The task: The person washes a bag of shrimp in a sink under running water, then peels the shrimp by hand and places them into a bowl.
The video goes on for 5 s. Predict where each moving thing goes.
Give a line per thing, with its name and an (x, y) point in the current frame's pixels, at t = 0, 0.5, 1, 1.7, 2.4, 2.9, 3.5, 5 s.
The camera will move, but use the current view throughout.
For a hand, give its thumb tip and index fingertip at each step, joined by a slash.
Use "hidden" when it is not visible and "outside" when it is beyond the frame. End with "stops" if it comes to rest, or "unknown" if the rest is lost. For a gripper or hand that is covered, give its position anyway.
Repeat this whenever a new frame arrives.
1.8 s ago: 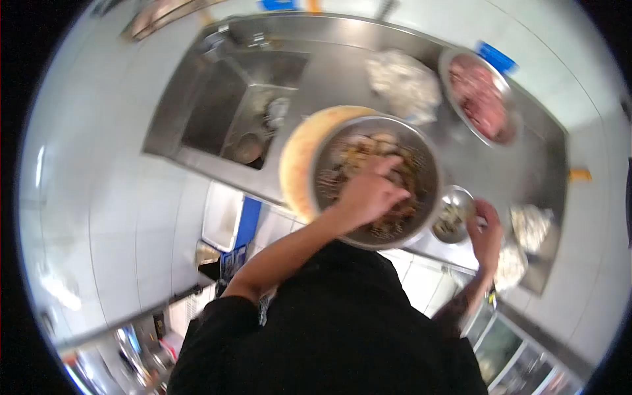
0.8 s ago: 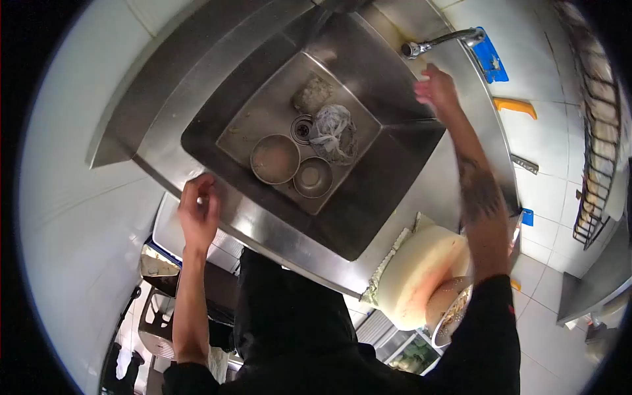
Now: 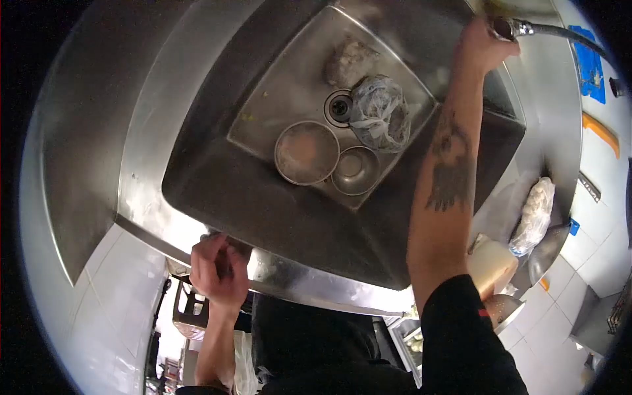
translucent plastic bag of shrimp: (379, 114) (391, 113) (380, 118) (371, 89) (371, 72) (357, 51) (375, 83) (355, 180)
chrome faucet handle: (501, 28) (523, 42) stops
left hand: (224, 249)/(221, 238) (381, 126)/(384, 120) (389, 123)/(395, 122) (444, 60)/(431, 66) (461, 71)/(449, 73) (455, 117)/(459, 101) (401, 75)/(354, 75) unknown
right hand: (488, 22)/(500, 28) (448, 78)/(438, 71) (474, 113)/(468, 106) (455, 123)/(440, 118) (447, 106)/(421, 74) (435, 100)/(419, 81) (448, 125)/(439, 106) (464, 379)/outside

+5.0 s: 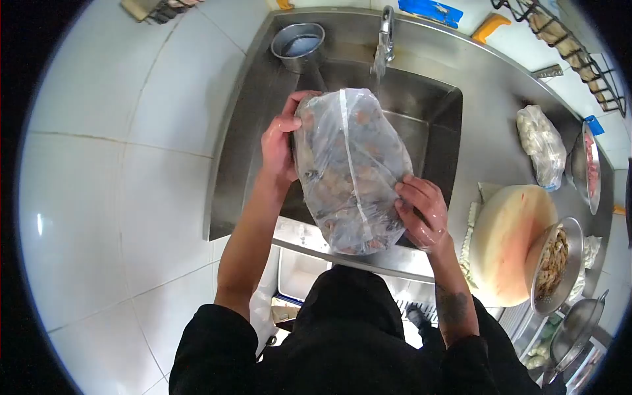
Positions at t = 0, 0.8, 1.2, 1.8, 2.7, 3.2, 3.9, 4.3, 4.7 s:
translucent plastic bag of shrimp: (351, 172) (339, 143) (327, 141) (339, 135) (329, 159) stops
left hand: (294, 120)/(318, 96) (252, 116)/(292, 57) (272, 100)/(291, 106) (292, 141)/(321, 147) (282, 216)/(282, 219) (287, 215)/(283, 218) (290, 214)/(278, 203) (286, 201)/(277, 194) (355, 251)/(351, 235)
right hand: (394, 205)/(400, 208) (406, 213)/(414, 227) (370, 189)/(362, 167) (328, 151)/(346, 142) (296, 169)/(301, 168) (378, 330)/(382, 327) (377, 366)/(372, 366) (371, 370)/(365, 370) (345, 375)/(341, 373)

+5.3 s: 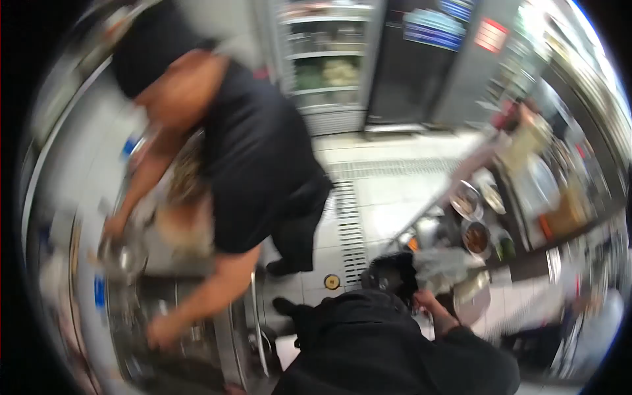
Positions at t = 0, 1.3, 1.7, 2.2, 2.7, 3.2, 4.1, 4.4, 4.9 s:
raw shrimp: hidden hidden hidden hidden hidden hidden (164, 177) (166, 169) (168, 163)
left hand: (224, 371)/(216, 376) (130, 325)/(132, 319) (134, 323)/(134, 328) (141, 249)/(138, 248) (156, 202)/(155, 204) (163, 197)/(159, 198) (163, 182)/(159, 184) (171, 173)/(167, 172) (167, 169)/(165, 171)
right hand: (411, 296)/(411, 300) (363, 241)/(363, 254) (333, 239)/(337, 243) (173, 173)/(170, 170) (177, 194)/(176, 194) (175, 193)/(176, 195) (176, 170)/(171, 170) (169, 160)/(163, 161) (170, 155)/(174, 156)

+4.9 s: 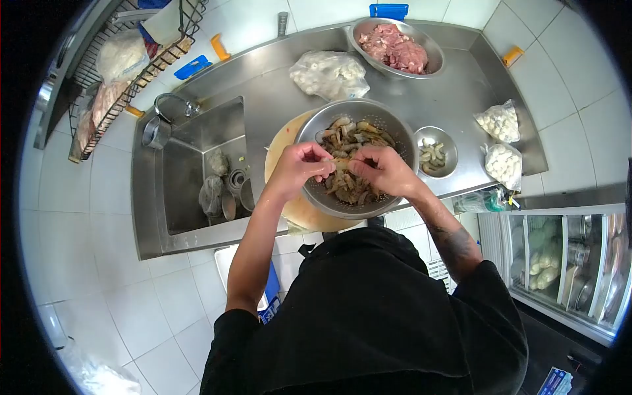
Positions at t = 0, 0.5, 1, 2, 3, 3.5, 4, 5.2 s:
raw shrimp: (341, 164) (336, 161) (350, 160) (423, 145) hidden hidden hidden hidden
raw shrimp: hidden hidden hidden hidden (342, 149) (333, 149) (343, 165) (356, 161)
left hand: (331, 167)/(329, 160) (333, 166)/(327, 160) (348, 177)/(345, 170) (337, 168)/(333, 166) (337, 157)/(341, 142) (330, 155)/(330, 144) (334, 166)/(335, 161) (348, 185)/(345, 176)
right hand: (353, 166)/(357, 171) (343, 163)/(342, 162) (351, 160)/(349, 163) (435, 142)/(433, 133) (349, 158)/(347, 146) (356, 178)/(357, 160) (358, 168)/(358, 164) (366, 152)/(363, 151)

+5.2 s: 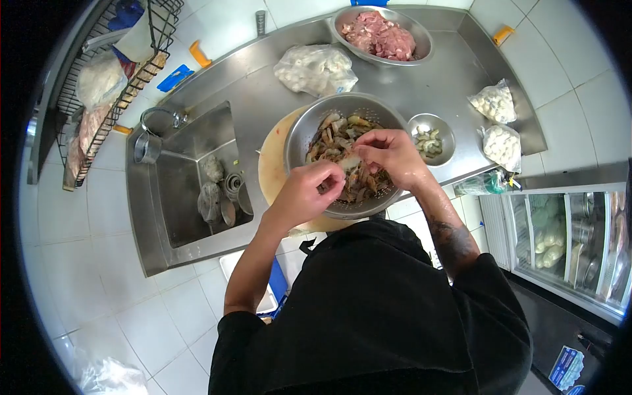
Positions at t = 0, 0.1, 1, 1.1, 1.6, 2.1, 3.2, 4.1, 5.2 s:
raw shrimp: (349, 162) (356, 158) (375, 165) (389, 156) hidden hidden hidden hidden hidden
raw shrimp: hidden hidden hidden hidden hidden (354, 149) (343, 177) (345, 174) (365, 166)
left hand: (343, 188)/(339, 179) (341, 189)/(337, 177) (335, 150)/(328, 142) (322, 156)/(320, 144) (358, 147)/(363, 138) (351, 155)/(352, 145) (334, 182)/(333, 174) (338, 182)/(336, 175) (349, 188)/(343, 175)
right hand: (358, 151)/(355, 150) (366, 153)/(363, 152) (388, 162)/(386, 152) (400, 153)/(400, 144) (454, 136)/(455, 130) (364, 161)/(361, 145) (358, 177)/(358, 172) (355, 171)/(352, 160) (375, 161)/(371, 158)

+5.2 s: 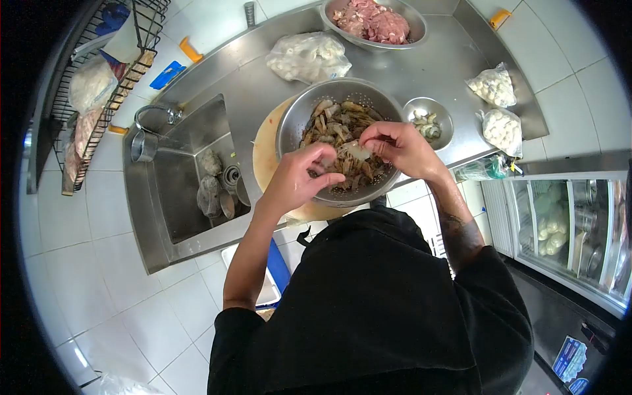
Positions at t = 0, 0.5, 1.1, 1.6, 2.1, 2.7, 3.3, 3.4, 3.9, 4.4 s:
raw shrimp: hidden hidden hidden hidden (325, 142) (346, 141) (339, 153) (340, 158) (328, 148) (347, 152)
left hand: (341, 174)/(334, 161) (341, 146)/(347, 149) (320, 135)/(321, 135) (324, 148)/(326, 138) (322, 152)/(322, 134) (338, 145)/(334, 137) (330, 163)/(331, 152) (328, 164)/(329, 154) (317, 155)/(315, 148) (345, 168)/(341, 155)
right hand: (367, 146)/(363, 143) (350, 160)/(341, 134) (447, 116)/(448, 104) (418, 131)/(420, 119) (336, 153)/(331, 138) (357, 151)/(355, 146) (355, 161)/(355, 154) (358, 161)/(356, 157) (360, 148)/(360, 134) (347, 142)/(345, 145)

